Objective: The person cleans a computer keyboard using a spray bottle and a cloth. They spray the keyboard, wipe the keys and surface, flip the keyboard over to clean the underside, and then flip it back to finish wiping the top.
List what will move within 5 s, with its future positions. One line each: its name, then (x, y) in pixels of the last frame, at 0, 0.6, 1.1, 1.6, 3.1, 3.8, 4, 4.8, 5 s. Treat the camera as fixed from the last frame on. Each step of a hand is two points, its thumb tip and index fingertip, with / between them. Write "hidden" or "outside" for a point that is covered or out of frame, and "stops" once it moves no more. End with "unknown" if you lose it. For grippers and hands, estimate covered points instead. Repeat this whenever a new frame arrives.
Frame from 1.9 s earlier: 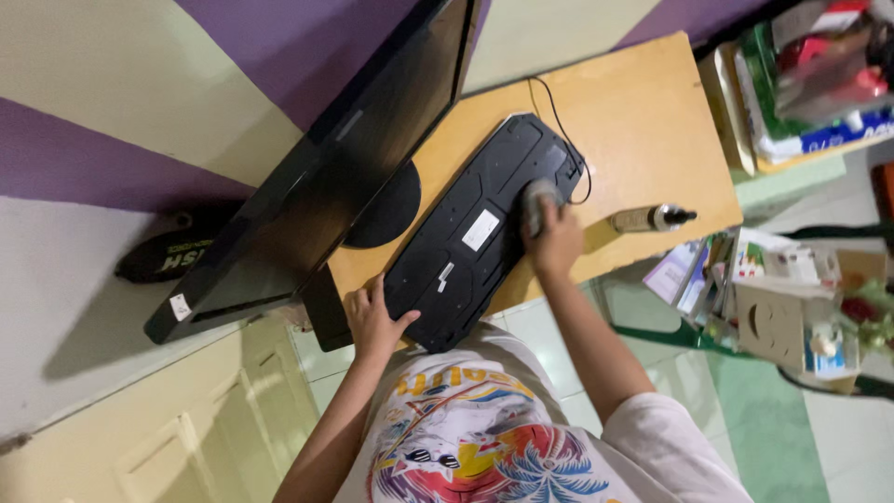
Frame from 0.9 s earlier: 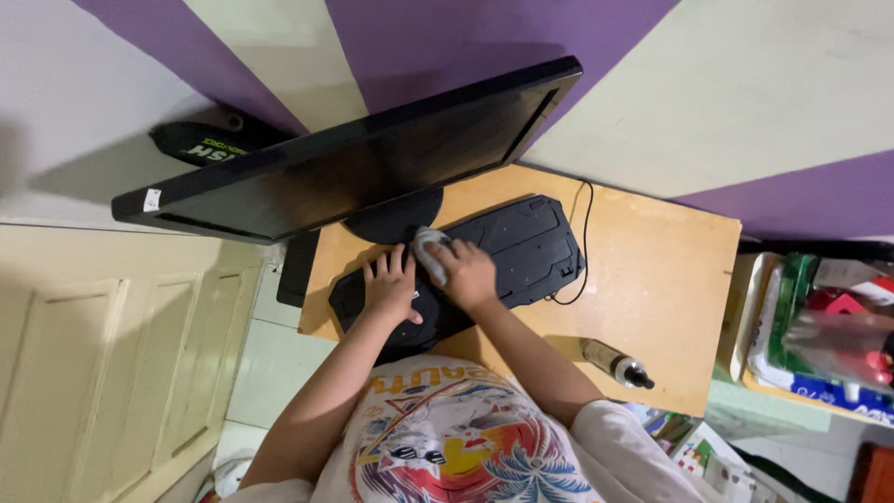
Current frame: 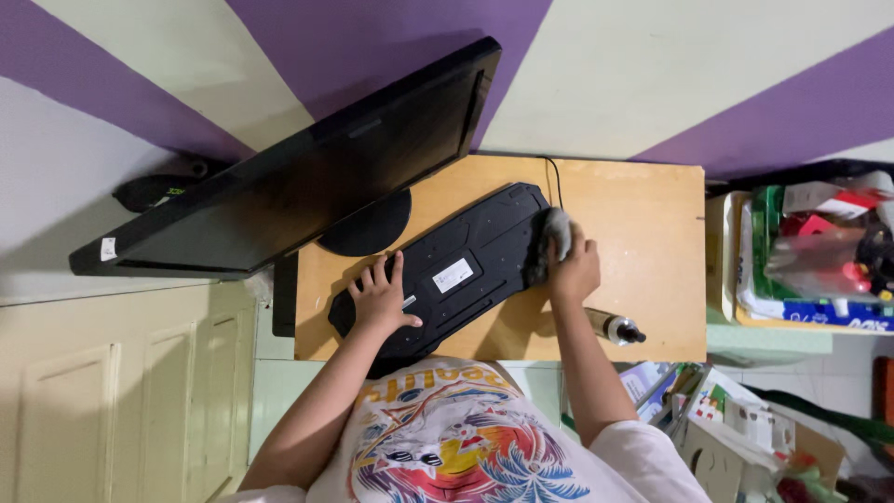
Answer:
black keyboard with blue keys: (450, 277) (448, 270) (473, 265) (469, 274) (469, 261) (463, 271) (464, 268) (465, 263) (456, 260)
gray cloth: (555, 238) (512, 262) (425, 274) (563, 239) (429, 261) (449, 315) (453, 313) (424, 259) (418, 259)
left hand: (419, 326)/(397, 252) (390, 293)/(376, 275) (390, 310)/(394, 295) (385, 315)/(387, 302) (395, 285)/(401, 276) (444, 289)/(453, 279) (441, 319)/(449, 308) (444, 289)/(440, 246) (426, 268)/(442, 243)
right hand: (548, 241)/(566, 226) (504, 274)/(523, 259) (411, 300)/(413, 276) (582, 215)/(583, 209) (422, 287)/(423, 251) (501, 265)/(502, 249) (503, 263)/(503, 248) (500, 257)/(500, 239) (495, 255)/(496, 239)

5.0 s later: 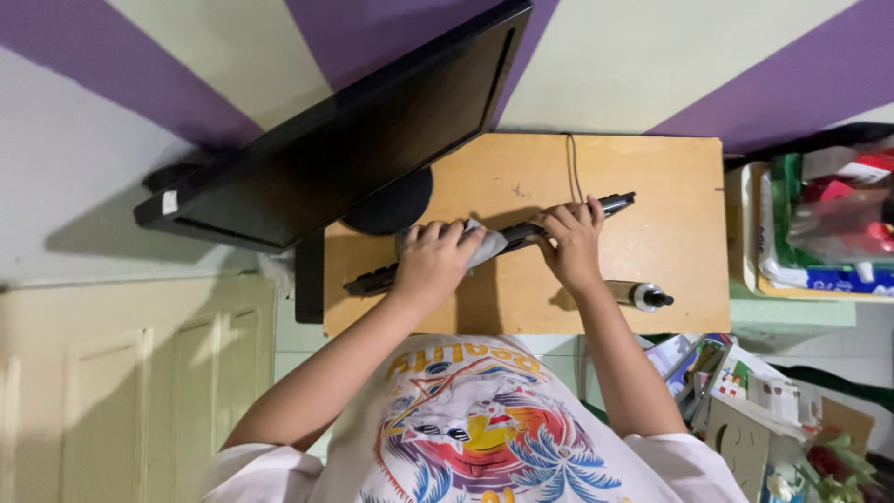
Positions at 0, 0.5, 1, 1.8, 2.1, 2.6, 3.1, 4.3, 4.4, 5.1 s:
black keyboard with blue keys: (492, 245) (492, 246) (493, 249) (479, 268) (475, 273) (472, 261) (479, 265) (485, 266) (486, 265) (501, 256)
gray cloth: (458, 243) (360, 278) (371, 284) (353, 264) (389, 264) (477, 297) (529, 275) (488, 312) (469, 324) (453, 322)
left hand: (465, 252)/(481, 227) (381, 292)/(352, 268) (383, 285)/(355, 258) (358, 281)/(336, 248) (391, 282)/(371, 234) (468, 305)/(462, 267) (426, 305)/(421, 256) (428, 325)/(425, 262) (429, 324)/(426, 261) (400, 323)/(392, 251)
right hand: (532, 238)/(533, 222) (529, 240)/(533, 225) (537, 233)/(539, 217) (525, 293)/(526, 291) (519, 314)/(515, 301) (511, 299)/(488, 286) (515, 309)/(538, 283) (479, 333)/(484, 309) (461, 348)/(461, 320) (443, 350)/(457, 313)

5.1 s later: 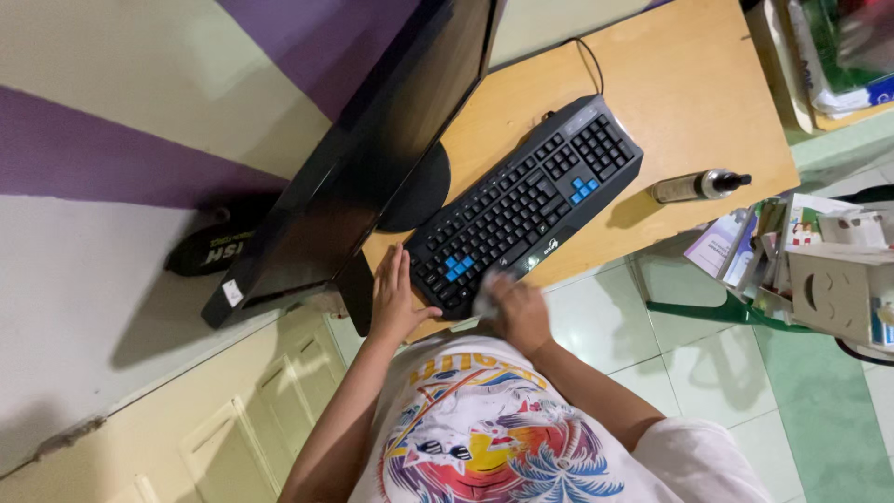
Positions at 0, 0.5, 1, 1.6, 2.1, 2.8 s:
gray cloth: (492, 292) (525, 238) (404, 243) (449, 198) (531, 249) (617, 217)
left hand: (441, 313)/(404, 249) (438, 306)/(385, 256) (427, 305)/(387, 255) (426, 308)/(386, 246) (430, 302)/(391, 243) (403, 224)/(412, 222)
right hand: (492, 321)/(492, 283) (526, 257)/(537, 227) (412, 260)/(404, 235) (457, 213)/(459, 183) (530, 271)/(545, 232) (612, 210)/(615, 191)

